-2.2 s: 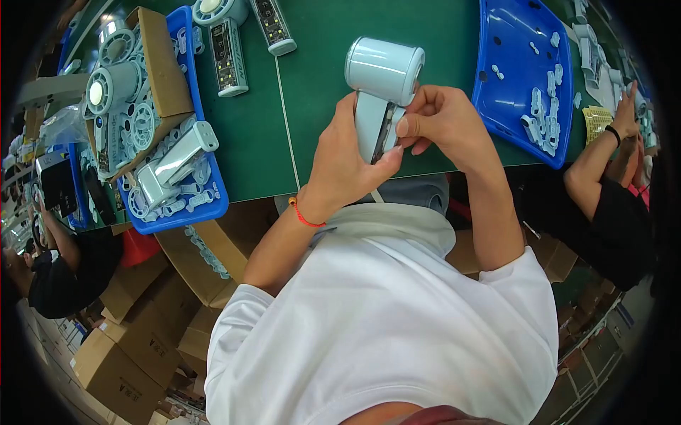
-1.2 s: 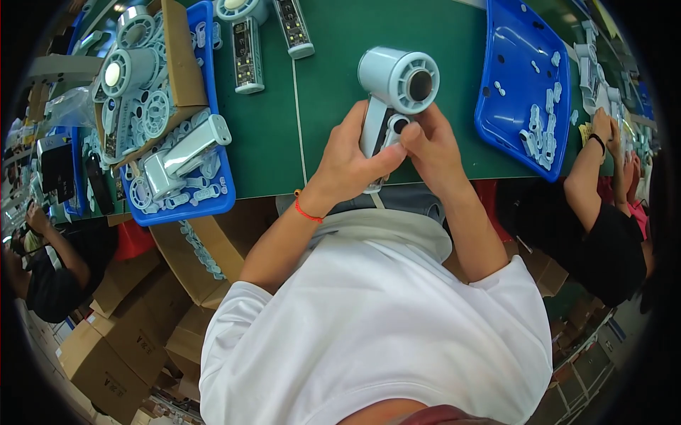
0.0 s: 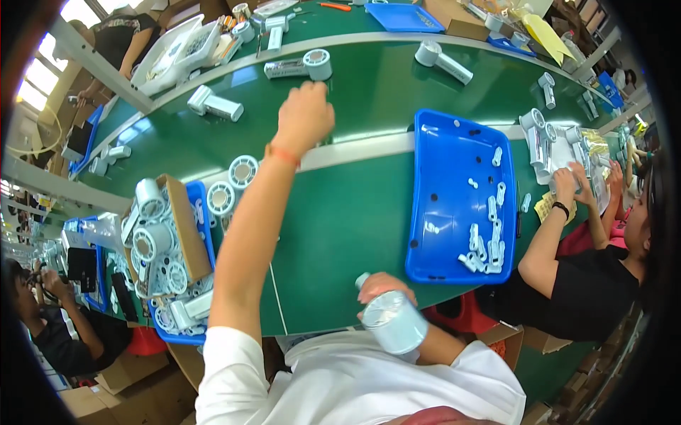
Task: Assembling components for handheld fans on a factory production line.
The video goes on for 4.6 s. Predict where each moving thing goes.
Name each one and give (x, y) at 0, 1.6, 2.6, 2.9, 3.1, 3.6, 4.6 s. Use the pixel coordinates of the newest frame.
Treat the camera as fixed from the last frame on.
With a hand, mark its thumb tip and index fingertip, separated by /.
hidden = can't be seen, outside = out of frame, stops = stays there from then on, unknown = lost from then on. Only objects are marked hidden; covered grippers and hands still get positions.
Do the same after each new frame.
pale blue handheld fan: (390, 316) (384, 298) (347, 303) (346, 302) (345, 304) (346, 304) (306, 80)
pale blue handheld fan: (215, 104) (323, 193) (329, 196) stops
left hand: (324, 108)/(321, 90) (374, 210)/(357, 181) (346, 319)/(347, 293) (342, 310)/(341, 293) (343, 314)/(342, 296) (345, 316)/(346, 294) (315, 84)/(295, 87)
right hand: (365, 311)/(364, 292) (356, 301)/(358, 290) (364, 315)/(353, 292) (363, 312)/(354, 292) (364, 312)/(353, 292) (368, 312)/(355, 293) (468, 243)/(464, 230)

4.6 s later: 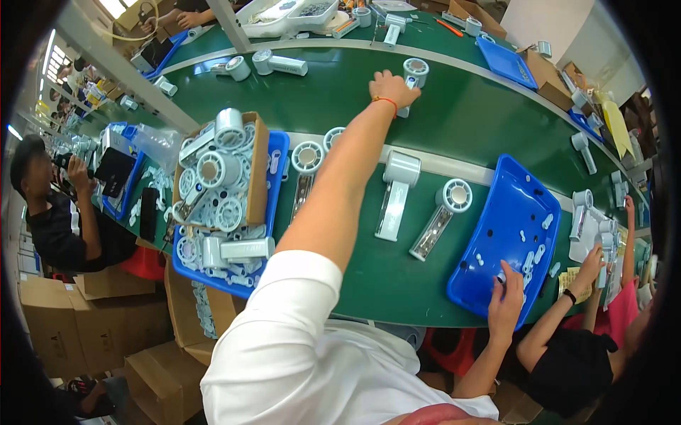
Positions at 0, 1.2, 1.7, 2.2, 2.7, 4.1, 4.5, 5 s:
pale blue handheld fan: (279, 64) (377, 255) (381, 257) (384, 260) (388, 263) (378, 293) stops
small pale blue button cover: (500, 278) (390, 297) (387, 286) (387, 288) (386, 288) hidden hidden hidden
left hand: (420, 90)/(398, 85) (372, 287)/(375, 248) (385, 306)/(373, 252) (385, 301)/(373, 255) (381, 300)/(379, 262) (375, 311)/(382, 285) stops
right hand: (500, 284)/(502, 271) (392, 301)/(396, 277) (388, 290)/(395, 276) (387, 289)/(397, 281) (386, 290)/(395, 266) (390, 312)/(391, 277) (394, 312)/(396, 287) (392, 309)/(395, 288)

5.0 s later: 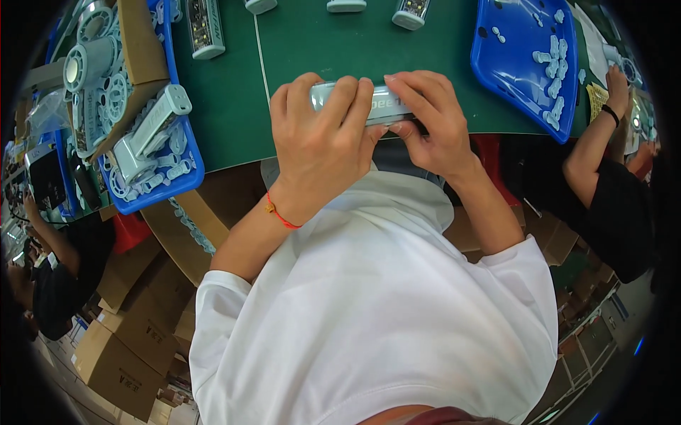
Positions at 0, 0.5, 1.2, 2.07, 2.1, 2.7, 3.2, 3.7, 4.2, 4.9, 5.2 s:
pale blue handheld fan: (372, 102) (372, 102) (377, 100) (377, 99) (377, 99) (466, 90) (494, 125) (430, 137) (458, 121) (380, 61) (387, 89)
left hand: (368, 123)/(365, 87) (361, 122)/(366, 87) (352, 110)/(362, 87) (353, 108)/(361, 92) (352, 107)/(360, 91) (287, 78)/(287, 73) (331, 81)/(332, 76) unknown
right hand: (398, 122)/(389, 82) (391, 122)/(386, 83) (400, 119)/(389, 83) (394, 116)/(388, 81) (395, 114)/(389, 80) (423, 137)/(421, 43) (394, 93)/(405, 88) (387, 133)/(391, 99) (402, 128)/(406, 91) (401, 113)/(402, 59) (406, 119)/(396, 72)

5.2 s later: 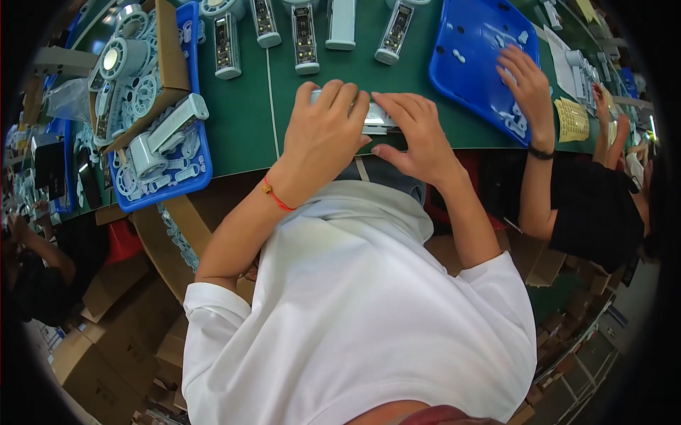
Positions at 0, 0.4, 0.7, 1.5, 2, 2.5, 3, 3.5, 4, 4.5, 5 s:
pale blue handheld fan: (370, 115) (371, 116) (368, 117) (368, 116) (384, 59) outside outside stops
small pale blue button cover: hidden hidden hidden hidden (400, 86) outside outside outside outside outside hidden
pale blue handheld fan: outside outside outside outside outside outside outside outside outside (362, 1) (362, 1)
pale blue handheld fan: outside outside outside outside outside outside outside outside outside (405, 3) (405, 3)
small pale blue button cover: hidden hidden hidden hidden hidden hidden (483, 69) (467, 73) (445, 80) (412, 91) (400, 97)
left hand: (361, 139)/(369, 95) (360, 128)/(362, 103) (359, 129)/(365, 103) (360, 135)/(367, 101) (371, 105)/(333, 64) outside outside outside (383, 12)/(358, 4) outside unknown
right hand: (386, 140)/(377, 98) (381, 134)/(379, 101) (378, 138)/(378, 102) (380, 138)/(379, 104) (393, 116)/(395, 81) (496, 77)/(506, 66) (494, 76)/(487, 65) outside outside (396, 95)/(397, 88) (385, 124)/(384, 109)

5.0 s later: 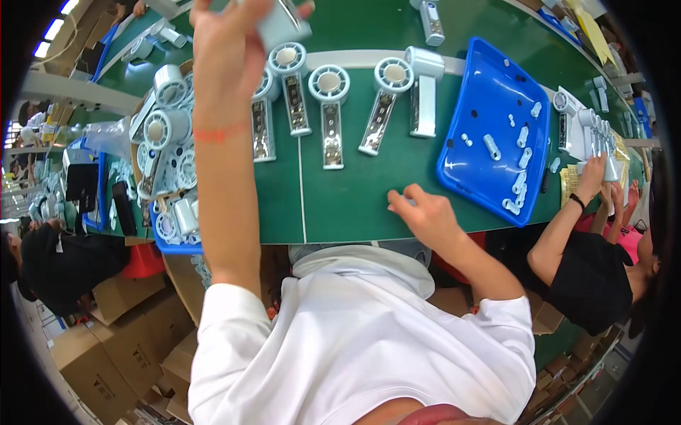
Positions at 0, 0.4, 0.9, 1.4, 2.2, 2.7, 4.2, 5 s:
pale blue handheld fan: (282, 19) (341, 184) (367, 174) (375, 172) (387, 182) (417, 207) (376, 201) (341, 172)
small pale blue button cover: (408, 195) (402, 195) (384, 198) (386, 196) hidden hidden hidden (346, 201)
left hand: outside (354, 216)/(346, 175) (374, 207)/(364, 168) (388, 216)/(364, 165) (382, 224)/(367, 164) (370, 231)/(376, 226) (364, 209)/(370, 191) (384, 197)/(363, 157)
right hand: (396, 208)/(395, 197) (403, 207)/(398, 188) (387, 201)/(387, 185) (387, 198)/(393, 188) (370, 206)/(375, 169) (378, 196)/(389, 188) (388, 216)/(383, 187) (427, 186)/(429, 165)

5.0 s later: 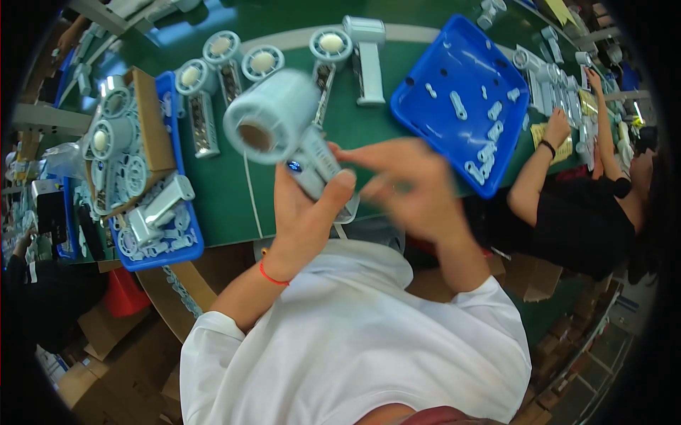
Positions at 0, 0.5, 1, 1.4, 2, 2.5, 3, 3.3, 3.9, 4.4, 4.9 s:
pale blue handheld fan: (295, 143) outside (477, 4) stops
small pale blue button cover: (304, 176) (357, 52) outside hidden hidden hidden hidden hidden hidden hidden hidden
pale blue handheld fan: hidden outside outside (311, 130) (339, 142) (349, 145) (350, 146) (354, 147) (364, 148) (428, 152) (435, 205)
small pale blue button cover: hidden (466, 137) (378, 183) (362, 166) (355, 169) (356, 170) (356, 172) (359, 175) (368, 171) hidden hidden
left hand: (343, 164)/(320, 129) outside outside (319, 162)/(317, 127) (360, 192)/(330, 138) (357, 187)/(332, 139) (360, 191)/(338, 144) (358, 190)/(339, 148) (364, 193)/(354, 150) (329, 88)/(321, 84) outside
right hand: (392, 152)/(394, 133) (464, 141)/(468, 129) (386, 192)/(379, 178) (368, 170)/(362, 145) (358, 170)/(360, 155) (358, 169)/(365, 162) (357, 172)/(367, 165) (356, 172)/(366, 170) (359, 175)/(354, 150) (388, 176)/(400, 138) (398, 209)/(415, 161)

